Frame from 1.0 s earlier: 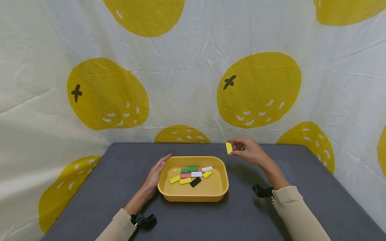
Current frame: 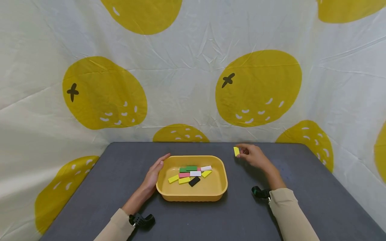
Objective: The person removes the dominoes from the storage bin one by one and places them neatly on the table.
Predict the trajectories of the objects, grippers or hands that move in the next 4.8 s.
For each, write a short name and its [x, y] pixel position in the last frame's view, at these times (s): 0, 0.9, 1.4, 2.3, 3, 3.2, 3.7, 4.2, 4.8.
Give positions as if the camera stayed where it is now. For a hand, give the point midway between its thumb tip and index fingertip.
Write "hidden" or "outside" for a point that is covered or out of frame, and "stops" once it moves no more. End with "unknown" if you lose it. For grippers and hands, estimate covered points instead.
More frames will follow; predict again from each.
right hand: [240, 152] [240, 158] [239, 158] [232, 148] [187, 155] [181, 161] [175, 173] [175, 180] [176, 177]

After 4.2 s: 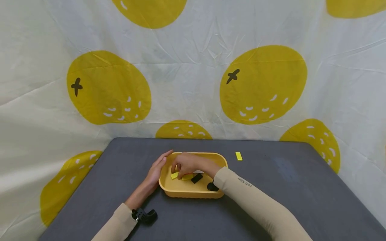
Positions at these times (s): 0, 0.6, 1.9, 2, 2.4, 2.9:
yellow domino: [176, 175] [175, 172] [206, 145] [210, 145] [225, 145] [239, 149]
right hand: [178, 177] [179, 174] [210, 148] [212, 146] [226, 148] [242, 151]

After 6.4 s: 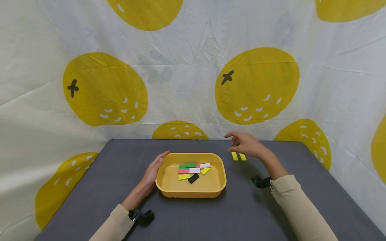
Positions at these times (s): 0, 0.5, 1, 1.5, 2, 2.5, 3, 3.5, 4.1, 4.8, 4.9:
yellow domino: [184, 177] [184, 177] [184, 177] [184, 177] [184, 177] [183, 177] [182, 177] [182, 170] [191, 159] [205, 150] [207, 150]
right hand: [230, 145] [208, 149] [195, 157] [188, 166] [186, 175] [187, 178] [187, 178] [188, 172] [197, 161] [210, 153] [211, 151]

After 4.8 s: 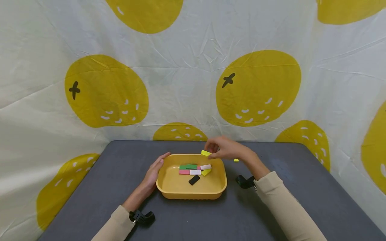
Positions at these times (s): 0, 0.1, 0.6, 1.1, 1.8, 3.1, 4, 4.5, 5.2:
yellow domino: [206, 153] [208, 153] [217, 154] [227, 155] [238, 154] [253, 152] [251, 155] stops
right hand: [210, 157] [211, 155] [220, 156] [229, 157] [241, 155] [256, 154] [255, 157] stops

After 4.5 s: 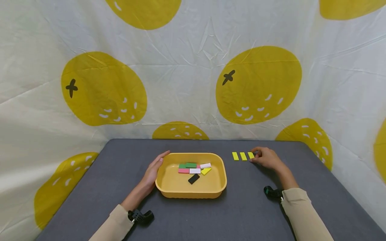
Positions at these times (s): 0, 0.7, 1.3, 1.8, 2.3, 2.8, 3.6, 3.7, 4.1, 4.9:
right hand: [254, 157] [255, 157] [253, 152] [248, 147] [242, 148] [234, 150] [208, 160] [206, 160] [196, 160] [191, 167]

